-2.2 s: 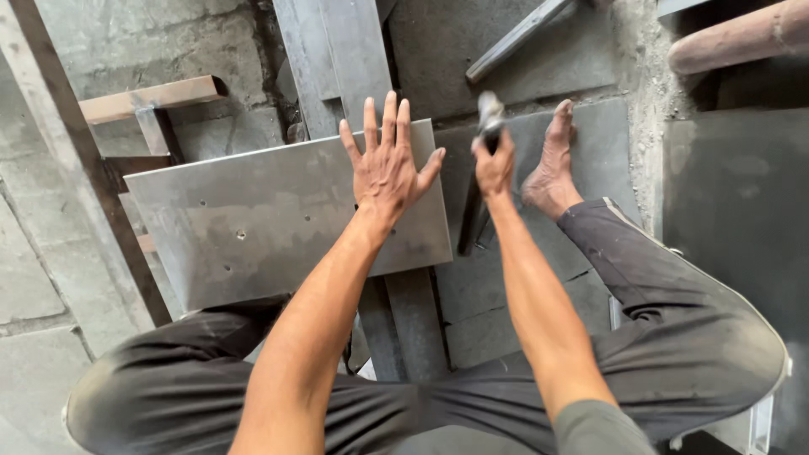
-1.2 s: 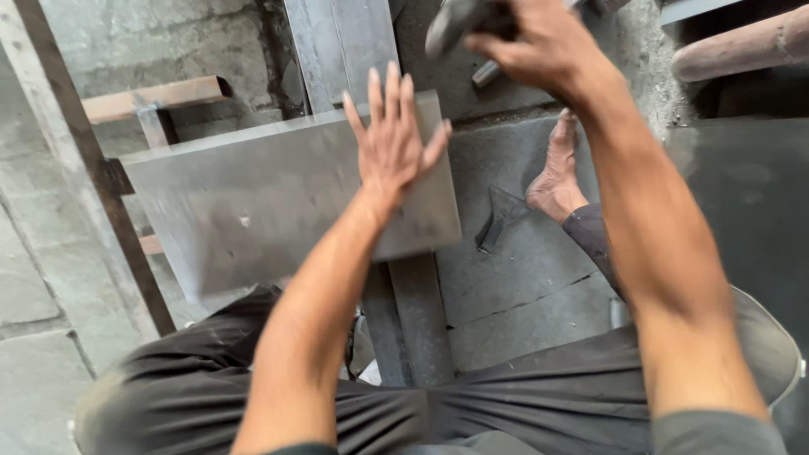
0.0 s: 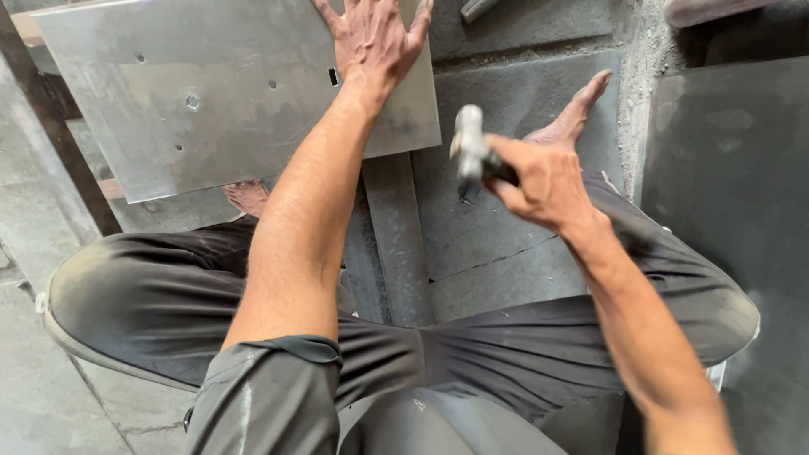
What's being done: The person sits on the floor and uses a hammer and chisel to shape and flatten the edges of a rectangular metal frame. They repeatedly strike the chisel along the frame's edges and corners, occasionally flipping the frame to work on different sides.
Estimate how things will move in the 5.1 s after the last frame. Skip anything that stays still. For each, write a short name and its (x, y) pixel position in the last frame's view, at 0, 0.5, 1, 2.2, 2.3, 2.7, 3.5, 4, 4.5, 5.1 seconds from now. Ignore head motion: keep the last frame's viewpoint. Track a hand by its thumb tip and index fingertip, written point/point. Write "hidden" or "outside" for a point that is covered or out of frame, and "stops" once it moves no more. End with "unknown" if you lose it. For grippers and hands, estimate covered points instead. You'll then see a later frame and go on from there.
rectangular sheet-metal frame panel: (240, 86) (241, 80) (241, 74) outside (71, 130) (177, 157) (224, 183) (209, 188) stops
ball-peen hammer with wooden handle: (490, 162) (502, 156) (488, 211) (492, 167) (492, 167) (492, 167) (492, 167) (492, 167) (485, 163) (429, 330)
wide steel chisel: (468, 193) (468, 193) hidden hidden hidden hidden (488, 196) (378, 160) (329, 152) (367, 178)
right hand: (486, 180)/(478, 150) (502, 168)/(498, 141) (485, 154)/(472, 157) (377, 148)/(362, 122) (394, 158)/(381, 134) (449, 159)/(445, 147) (490, 175)/(487, 180) (493, 161)/(491, 160) (467, 187)/(485, 187) (537, 321)/(538, 253)

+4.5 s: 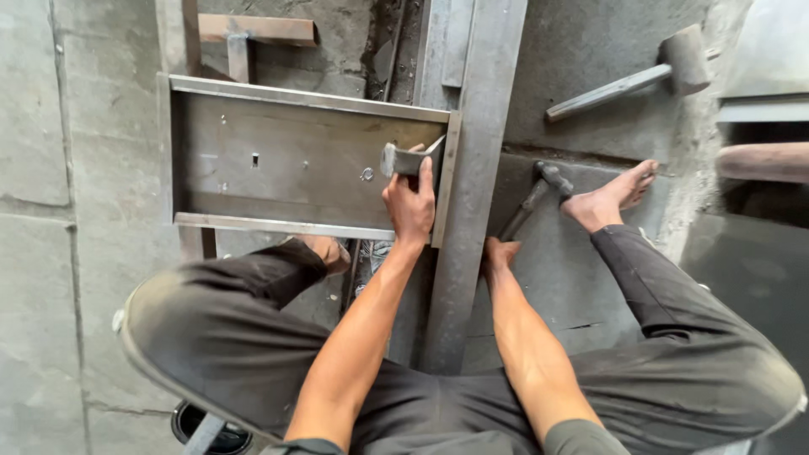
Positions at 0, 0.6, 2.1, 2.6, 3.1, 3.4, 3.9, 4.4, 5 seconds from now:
ball-peen hammer with wooden handle: (525, 210) (525, 311) (372, 264) (309, 278) (267, 346) (353, 315) (305, 282) (328, 248) (311, 323)
wide steel chisel: (410, 158) (439, 185) (471, 126) (446, 147) (445, 165) (445, 177) (460, 149) (467, 141) hidden
left hand: (424, 163)/(418, 152) (458, 188)/(449, 199) (490, 133)/(473, 143) (474, 158)/(462, 162) (481, 195)/(474, 185) (484, 178)/(476, 180) (485, 154)/(473, 160) (491, 143)/(481, 143) (480, 179)/(472, 175)
right hand: (496, 231)/(510, 235) (583, 353)/(603, 285) (500, 284)/(467, 184) (484, 320)/(447, 221) (456, 364)/(391, 281) (493, 338)/(438, 251) (456, 327)/(421, 216) (495, 307)/(445, 208) (457, 367)/(402, 288)

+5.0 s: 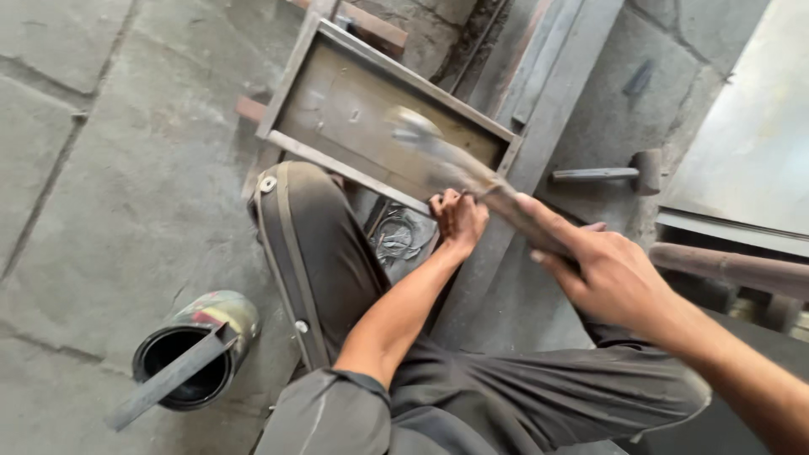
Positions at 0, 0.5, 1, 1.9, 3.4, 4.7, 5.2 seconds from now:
rectangular sheet-metal frame panel: (386, 124) (386, 124) (386, 124) (386, 124) (488, 199) (465, 129) (467, 135)
ball-peen hammer with wooden handle: (480, 183) (474, 183) (507, 194) (553, 191) (472, 303) (527, 277) (523, 266)
wide steel chisel: hidden hidden (464, 189) (466, 158) (480, 162) hidden hidden
left hand: (481, 204)/(473, 201) (474, 209)/(471, 201) (481, 202)/(474, 199) (478, 167)/(468, 172) (501, 180)/(480, 166) (501, 179)/(479, 158) unknown
right hand: (536, 260)/(527, 189) (546, 262)/(534, 189) (549, 258)/(529, 189) (553, 244)/(578, 197) (496, 245)/(482, 255) (517, 268)/(530, 252) (511, 265)/(518, 255)

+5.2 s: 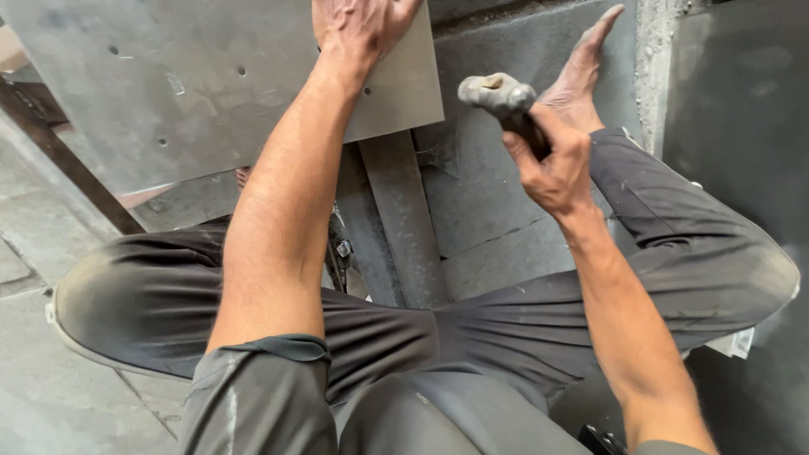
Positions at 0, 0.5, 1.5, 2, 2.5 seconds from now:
rectangular sheet-metal frame panel: (229, 68) (223, 73) outside (696, 129) hidden
ball-peen hammer with wooden handle: (525, 126) (507, 144) (529, 203) stops
right hand: (507, 134)/(516, 103) (490, 158)/(504, 124) (767, 106)/(758, 62) (783, 160)/outside unknown

